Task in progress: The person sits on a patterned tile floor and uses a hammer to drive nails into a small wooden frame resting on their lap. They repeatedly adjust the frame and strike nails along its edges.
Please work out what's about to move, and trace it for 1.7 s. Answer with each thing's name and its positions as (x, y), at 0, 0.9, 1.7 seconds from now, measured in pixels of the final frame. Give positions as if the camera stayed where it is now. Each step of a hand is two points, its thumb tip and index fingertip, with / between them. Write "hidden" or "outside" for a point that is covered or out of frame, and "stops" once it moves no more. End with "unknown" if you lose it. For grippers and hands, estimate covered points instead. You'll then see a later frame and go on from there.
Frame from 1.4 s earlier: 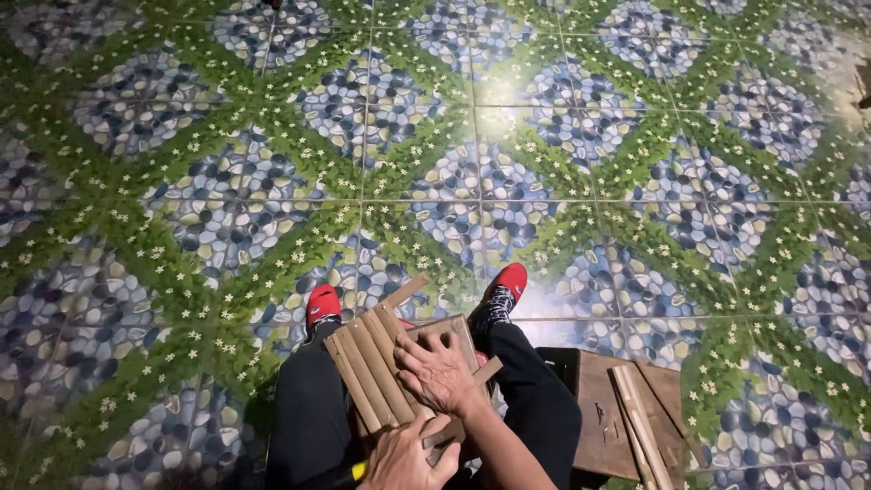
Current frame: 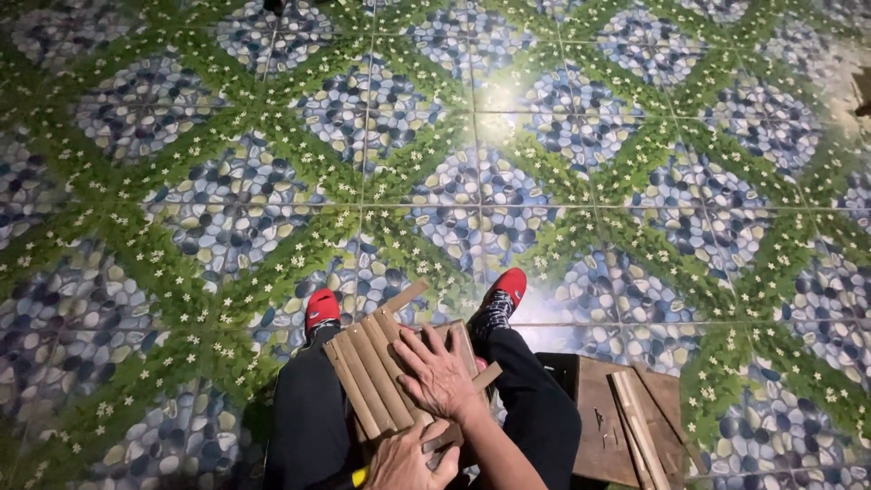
hammer with yellow and black handle: (370, 474) (369, 469) (388, 462)

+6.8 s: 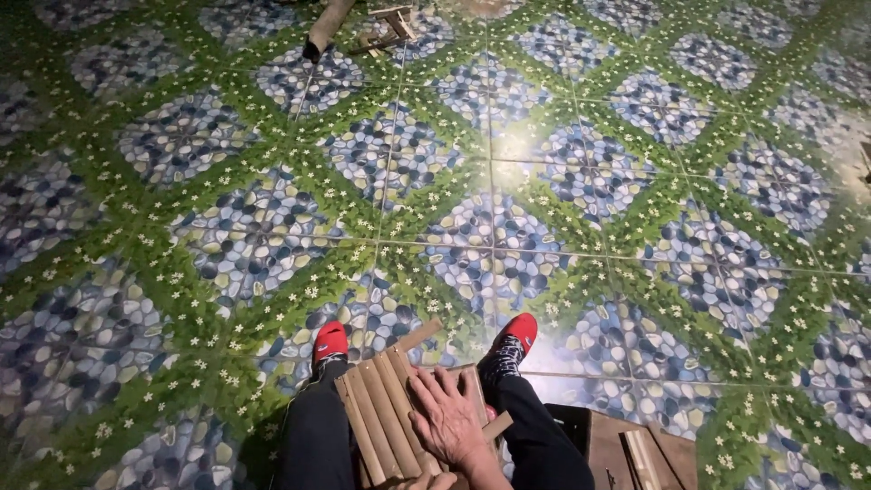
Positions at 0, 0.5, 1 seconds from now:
right hand: (411, 412)/(411, 378) (410, 412)/(411, 377) (467, 381)/(499, 338)

